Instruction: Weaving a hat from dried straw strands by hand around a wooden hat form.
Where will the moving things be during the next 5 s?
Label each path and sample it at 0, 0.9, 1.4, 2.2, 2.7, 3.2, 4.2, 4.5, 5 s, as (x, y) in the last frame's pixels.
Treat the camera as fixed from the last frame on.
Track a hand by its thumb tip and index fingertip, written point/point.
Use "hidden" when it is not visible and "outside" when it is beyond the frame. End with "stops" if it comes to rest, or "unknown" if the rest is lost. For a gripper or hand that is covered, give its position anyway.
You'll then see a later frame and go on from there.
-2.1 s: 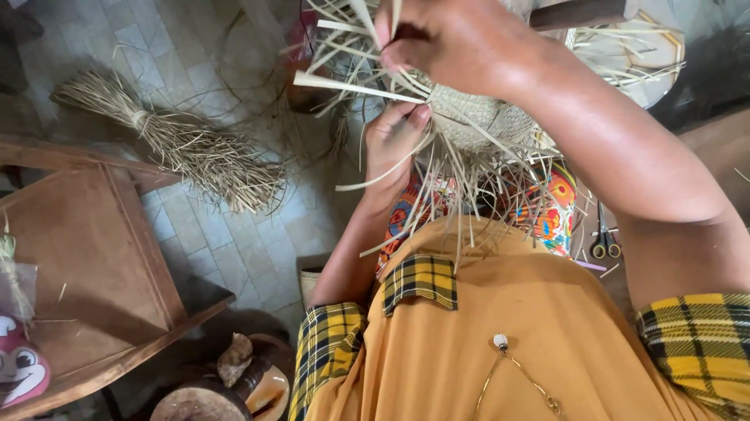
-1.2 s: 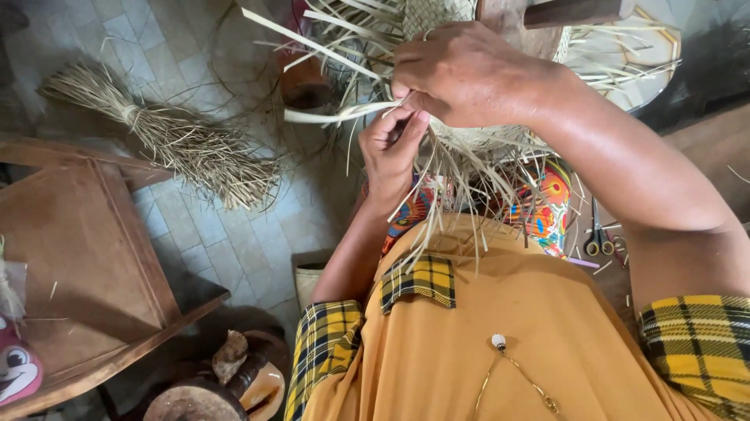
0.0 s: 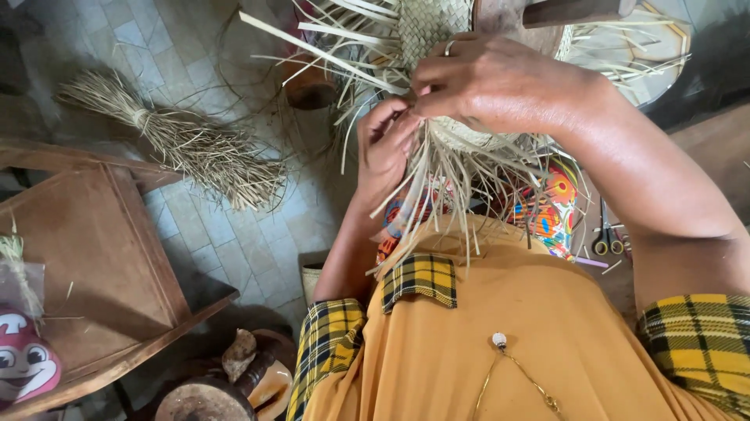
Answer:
partly woven straw hat on wooden form: (466, 61) (470, 63) (471, 62) (475, 57) (468, 57) (472, 53) (478, 46) stops
left hand: (414, 115)/(417, 121) (421, 108)/(427, 104) (425, 107)/(416, 130) (431, 103)/(428, 117) (423, 100)/(420, 112) (404, 102)/(410, 113) (420, 107)/(409, 98) (422, 109)/(418, 111) (412, 102)/(401, 99)
right hand: (439, 106)/(429, 109) (441, 93)/(435, 106) (390, 80)/(404, 85) (384, 74)/(395, 74) (440, 145)/(438, 131) (435, 182)/(446, 172) (426, 97)/(422, 86) (446, 93)/(421, 93) (400, 197)/(393, 193)

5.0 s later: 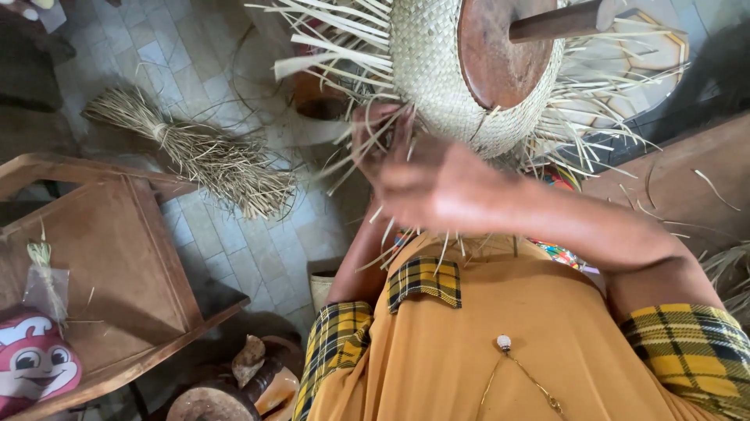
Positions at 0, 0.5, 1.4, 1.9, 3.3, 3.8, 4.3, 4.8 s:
left hand: (405, 117)/(395, 114) (195, 212)/(189, 206) (286, 137)/(289, 129) (405, 179)/(409, 178) (179, 149)/(185, 149) (382, 147)/(385, 125) (421, 117)/(414, 107) (412, 117)/(408, 114)
right hand: (390, 207)/(382, 203) (446, 193)/(449, 190) (410, 115)/(408, 111) (416, 111)/(416, 114) (416, 115)/(411, 123) (426, 171)/(431, 165) (440, 182)/(439, 181) (400, 158)/(392, 160)

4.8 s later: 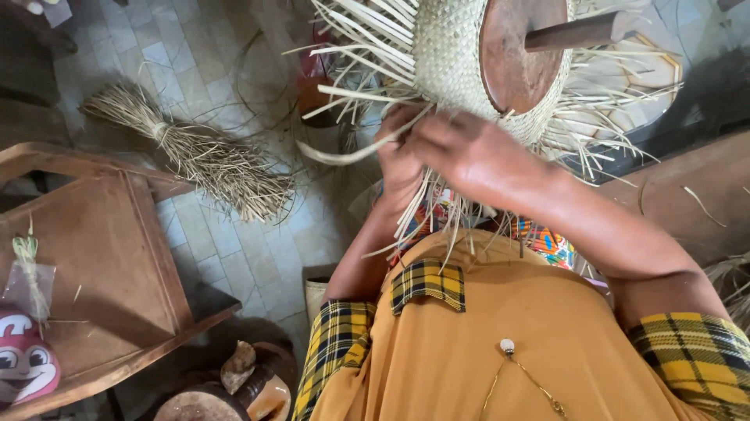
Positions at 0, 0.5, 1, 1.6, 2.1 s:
left hand: (431, 115)/(428, 112) (428, 116)/(427, 113) (429, 118)/(427, 109) (430, 119)/(431, 111) (432, 108)/(428, 128)
right hand: (424, 150)/(417, 151) (411, 197)/(394, 200) (423, 104)/(429, 108) (423, 113)/(421, 98) (430, 62)/(440, 62)

